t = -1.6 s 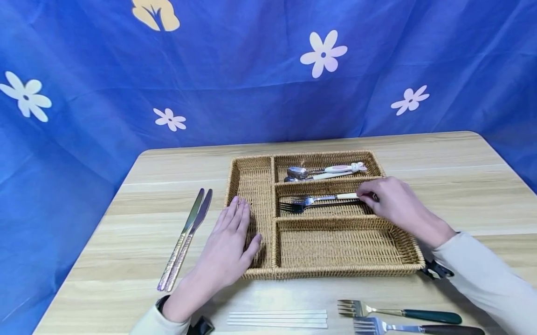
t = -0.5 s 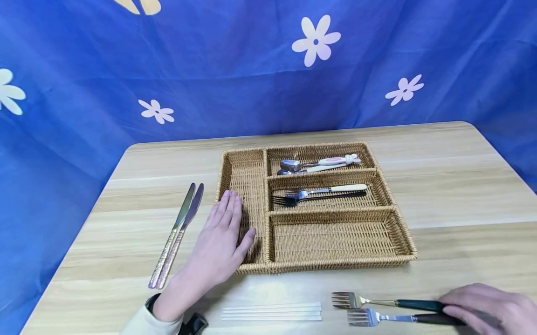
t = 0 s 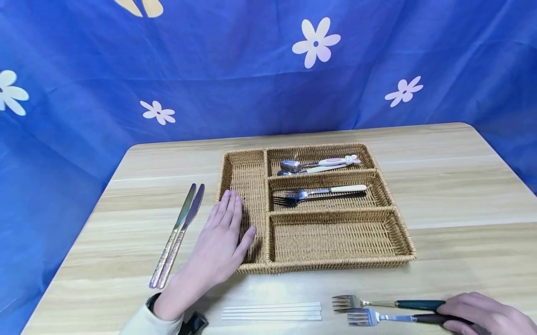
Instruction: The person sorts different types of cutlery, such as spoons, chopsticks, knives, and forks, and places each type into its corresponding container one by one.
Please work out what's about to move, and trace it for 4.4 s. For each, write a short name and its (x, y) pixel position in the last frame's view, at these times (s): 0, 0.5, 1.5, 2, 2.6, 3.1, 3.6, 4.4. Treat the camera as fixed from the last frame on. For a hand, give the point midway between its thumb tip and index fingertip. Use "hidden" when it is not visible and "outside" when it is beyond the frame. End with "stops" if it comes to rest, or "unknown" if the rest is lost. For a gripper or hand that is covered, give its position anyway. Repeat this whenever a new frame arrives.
silver fork with dark handle: (410, 318) (410, 320) (393, 277) (368, 221) (336, 194) (332, 204) stops
right hand: (425, 323) (422, 327) (413, 278) (379, 222) (350, 191) (344, 199) (344, 199) (406, 229)

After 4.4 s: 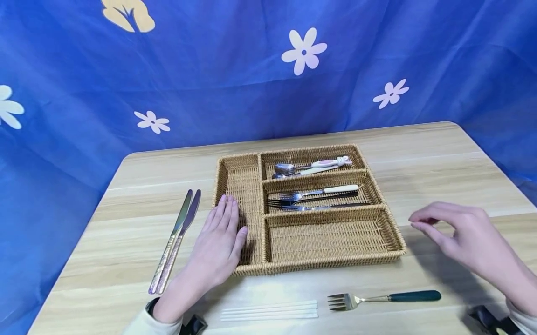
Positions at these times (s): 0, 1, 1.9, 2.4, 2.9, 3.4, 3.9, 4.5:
gold fork with green handle: (384, 299) (385, 298) (384, 299) (382, 294) (379, 291) (379, 287) (375, 280) (368, 262)
right hand: (396, 224) (397, 296) (392, 301) (385, 296) (383, 292) (385, 288) (390, 273) (393, 260)

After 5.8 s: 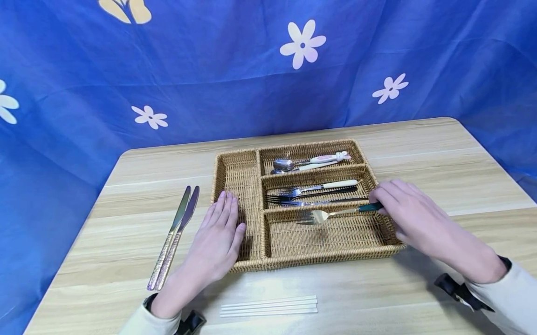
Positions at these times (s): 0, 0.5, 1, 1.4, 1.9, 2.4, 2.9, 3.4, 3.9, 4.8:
gold fork with green handle: (351, 210) (343, 195) (332, 185) (326, 188) (324, 188) (324, 189) (323, 190) stops
right hand: (374, 210) (364, 193) (347, 183) (338, 184) (337, 187) (336, 186) (336, 187) (330, 192) stops

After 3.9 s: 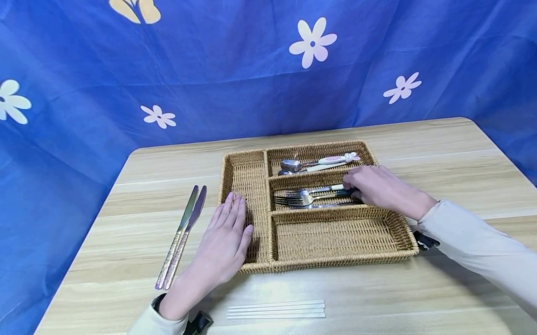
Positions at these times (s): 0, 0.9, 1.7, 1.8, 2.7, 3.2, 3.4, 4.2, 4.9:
right hand: (339, 197) (338, 197) (343, 186) (351, 183) (369, 193) (368, 192) (369, 191) stops

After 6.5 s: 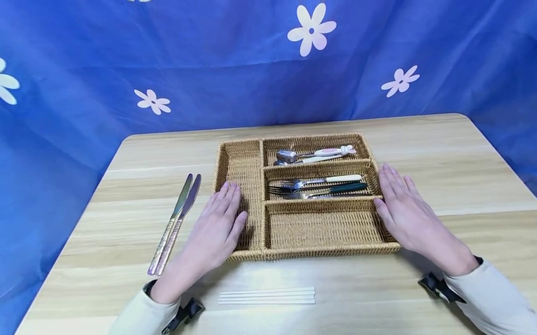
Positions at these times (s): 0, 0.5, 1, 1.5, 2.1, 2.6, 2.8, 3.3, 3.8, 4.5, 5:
white chopstick: (267, 302) (267, 302) (267, 302) (270, 291) (273, 283) (273, 286) (273, 287) (292, 287) (311, 241) (316, 220) (314, 214)
white chopstick: (267, 299) (267, 299) (267, 299) (270, 288) (273, 274) stops
white chopstick: (267, 294) (267, 294) (267, 294) (270, 285) (273, 269) stops
white chopstick: (267, 290) (267, 290) (267, 290) (270, 281) (273, 265) stops
left hand: (228, 200) (265, 294) (262, 313) (261, 293) (266, 285) (252, 291) (257, 289) (271, 290) (276, 244) (298, 223) (300, 222)

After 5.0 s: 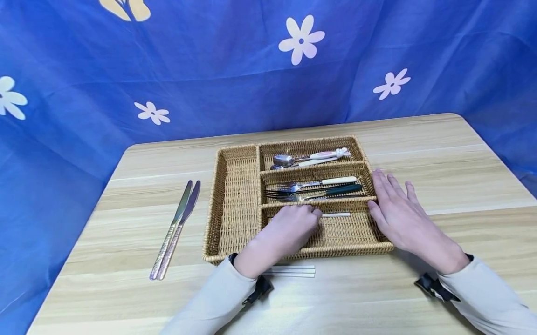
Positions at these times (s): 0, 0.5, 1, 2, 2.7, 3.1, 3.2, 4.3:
white chopstick: (272, 274) (272, 274) (272, 274) (272, 280) (286, 283) (302, 265) (305, 262) (315, 223)
left hand: (296, 224) (295, 260) (262, 278) (254, 283) (267, 287) (275, 270) (276, 265) (297, 227)

